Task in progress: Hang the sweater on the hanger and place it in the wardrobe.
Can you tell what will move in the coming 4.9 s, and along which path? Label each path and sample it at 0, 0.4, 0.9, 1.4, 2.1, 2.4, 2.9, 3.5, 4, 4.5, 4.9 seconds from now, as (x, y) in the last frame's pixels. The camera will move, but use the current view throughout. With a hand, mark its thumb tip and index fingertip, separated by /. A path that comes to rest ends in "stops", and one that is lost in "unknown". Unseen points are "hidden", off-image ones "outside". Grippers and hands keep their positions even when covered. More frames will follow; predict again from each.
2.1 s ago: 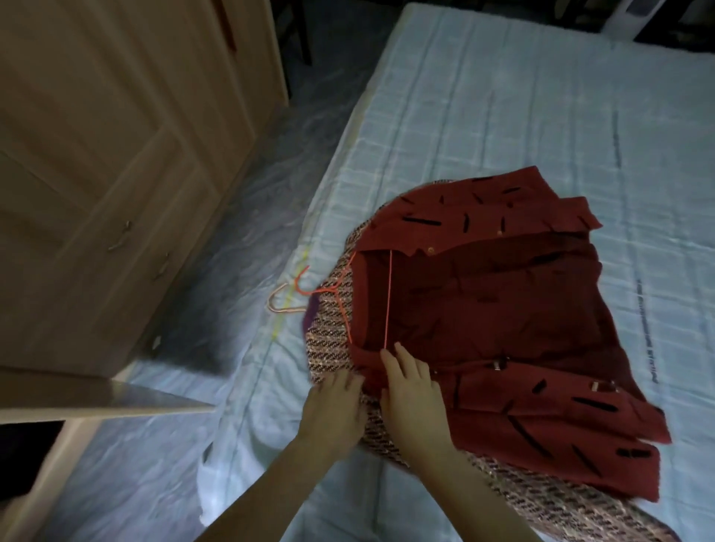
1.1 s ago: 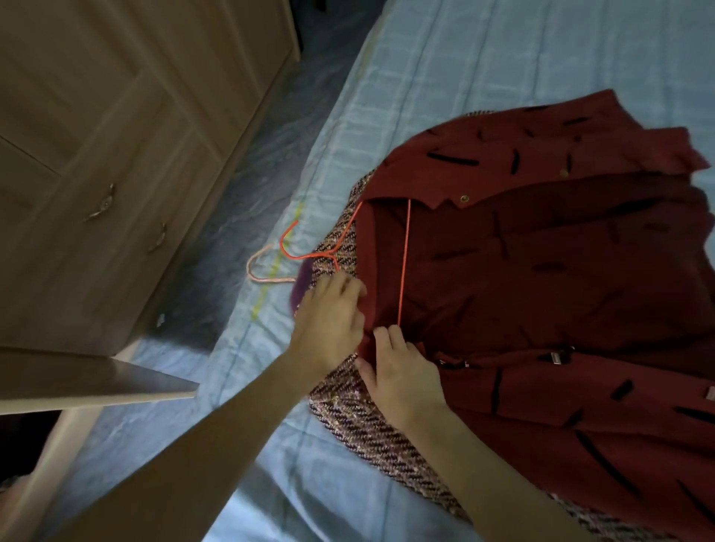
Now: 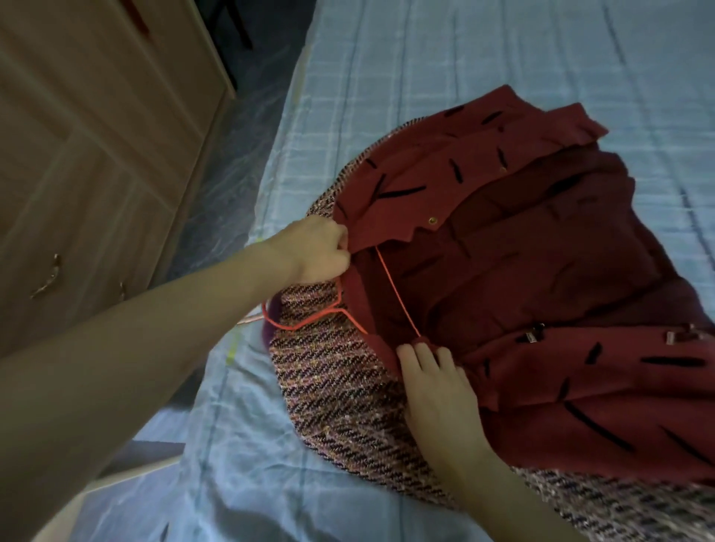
red sweater with black dashes: (525, 291) (588, 289) hidden hidden hidden hidden hidden hidden hidden hidden hidden
orange wire hanger: (336, 307) (433, 294) hidden hidden hidden hidden hidden hidden hidden hidden hidden
left hand: (343, 256)/(344, 248) (369, 228)/(389, 223) unknown
right hand: (418, 392)/(405, 362) (502, 409)/(503, 369) unknown

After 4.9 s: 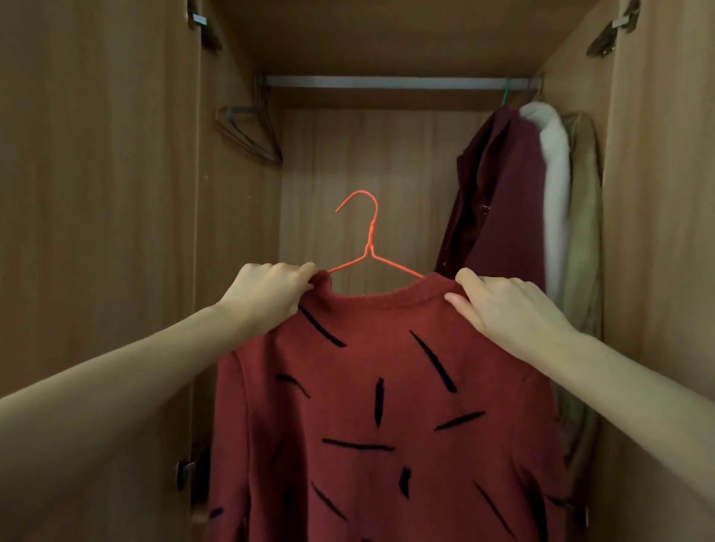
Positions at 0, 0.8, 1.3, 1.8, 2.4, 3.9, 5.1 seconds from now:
red sweater with black dashes: (385, 419) (385, 301) (398, 271) (453, 232) (496, 211) (454, 240) (454, 240)
orange wire hanger: (369, 249) (388, 196) (407, 191) (433, 144) (479, 100) hidden hidden
left hand: (313, 279)/(305, 275) (345, 218)/(341, 215) (371, 211)/(366, 211) (401, 178)/(409, 169) (444, 195)/(450, 183) (436, 289)/(441, 272) outside
right hand: (447, 298)/(470, 295) (433, 220)/(447, 215) (455, 219)/(460, 217) (492, 156)/(488, 156) (508, 95)/(517, 89) (455, 262)/(464, 235) outside

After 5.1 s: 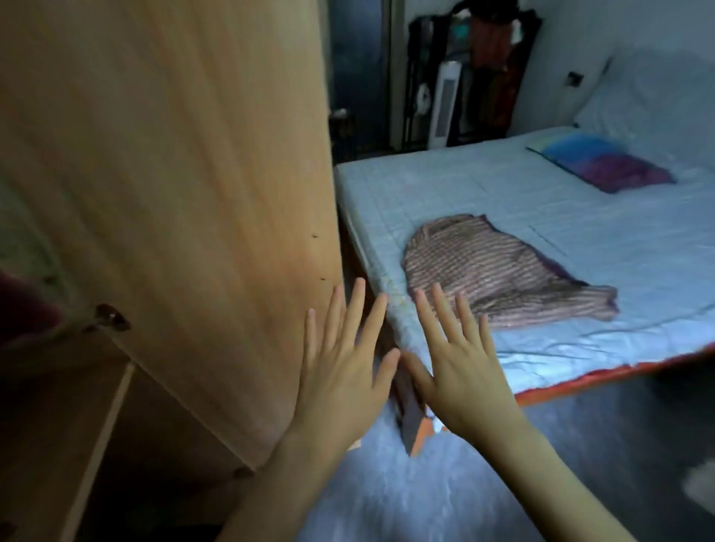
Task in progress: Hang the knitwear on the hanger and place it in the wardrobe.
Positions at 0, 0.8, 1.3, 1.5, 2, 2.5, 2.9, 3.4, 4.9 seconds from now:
tweed knit jacket with purple trim: (492, 268) (492, 268) (492, 268) (492, 268) (492, 268) (492, 268) (492, 268) (455, 278) (488, 232)
pale pink hanger: hidden hidden (401, 299) (401, 299) (401, 299) (401, 299) (401, 299) (403, 299) (457, 225)
left hand: (397, 351)/(380, 296) (658, 323)/(643, 284) (609, 228)/(593, 203) (578, 214)/(564, 194) (513, 220)/(489, 216) (467, 250)/(435, 264) (446, 303)/(439, 314) (446, 314)/(438, 316) (457, 238)/(451, 224)
right hand: (402, 346)/(421, 299) (714, 294)/outside (640, 215)/(650, 200) (602, 204)/(614, 188) (525, 205)/(524, 183) (477, 231)/(464, 217) (458, 287)/(437, 280) (433, 299)/(416, 288) (480, 241)/(468, 238)

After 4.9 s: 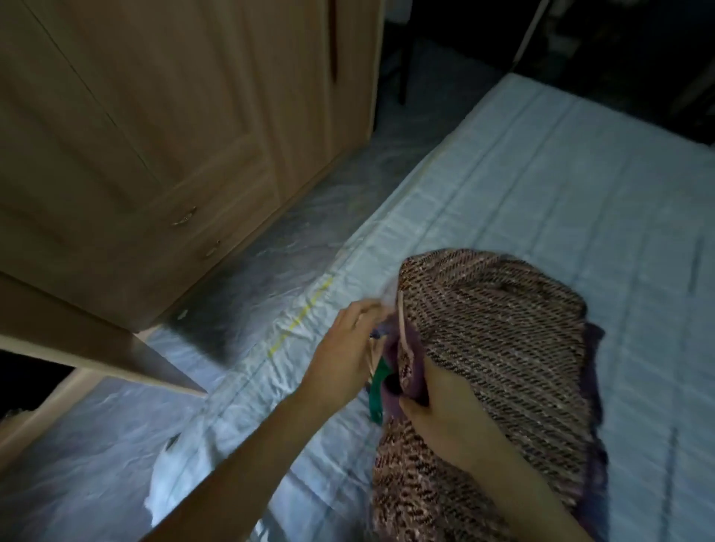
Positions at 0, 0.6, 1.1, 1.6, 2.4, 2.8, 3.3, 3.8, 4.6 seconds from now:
tweed knit jacket with purple trim: (492, 380) (603, 468) (581, 389) outside hidden hidden hidden hidden hidden
pale pink hanger: (401, 318) outside hidden hidden hidden hidden hidden hidden hidden
left hand: (362, 342)/(391, 306) (548, 304)/(566, 291) unknown
right hand: (399, 392)/(400, 361) outside/(712, 408) unknown

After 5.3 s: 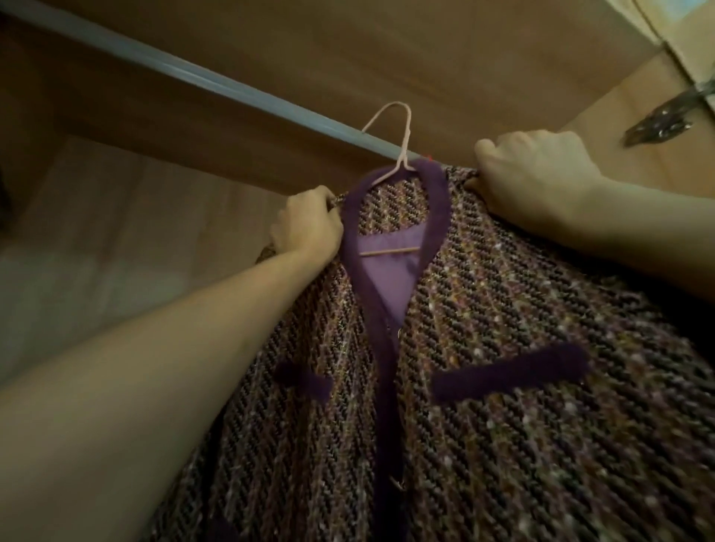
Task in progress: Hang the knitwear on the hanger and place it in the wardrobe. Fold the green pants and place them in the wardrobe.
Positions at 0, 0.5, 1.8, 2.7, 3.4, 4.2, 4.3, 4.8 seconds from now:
tweed knit jacket with purple trim: (413, 369) (412, 353) (462, 406) (517, 399) (495, 481) outside outside hidden
pale pink hanger: (404, 148) (411, 149) (420, 194) (466, 207) (458, 207) (567, 189) (567, 189) hidden
left hand: (335, 205)/(337, 202) (371, 261)/(353, 210) (455, 353)/(407, 299) (523, 349)/(460, 305) (479, 453)/(430, 391) unknown
right hand: (475, 163)/(497, 164) (473, 150)/(485, 156) (478, 342)/(494, 233) (532, 309)/(536, 251) (523, 413)/(525, 329) unknown

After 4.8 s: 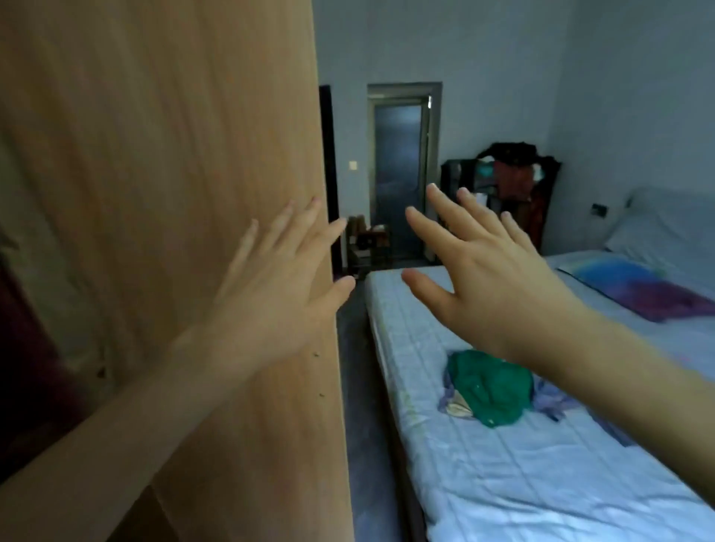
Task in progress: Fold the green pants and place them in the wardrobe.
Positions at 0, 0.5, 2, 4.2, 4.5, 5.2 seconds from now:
green pants: (492, 387) (492, 387) (492, 387) (526, 395) (555, 406) outside
left hand: (353, 268)/(345, 207) (597, 381)/(569, 325) (563, 327)/(543, 321) unknown
right hand: (404, 266)/(410, 203) (692, 379)/(691, 319) (607, 301)/(598, 283) (562, 412)/(549, 402) (594, 412)/(592, 413) outside

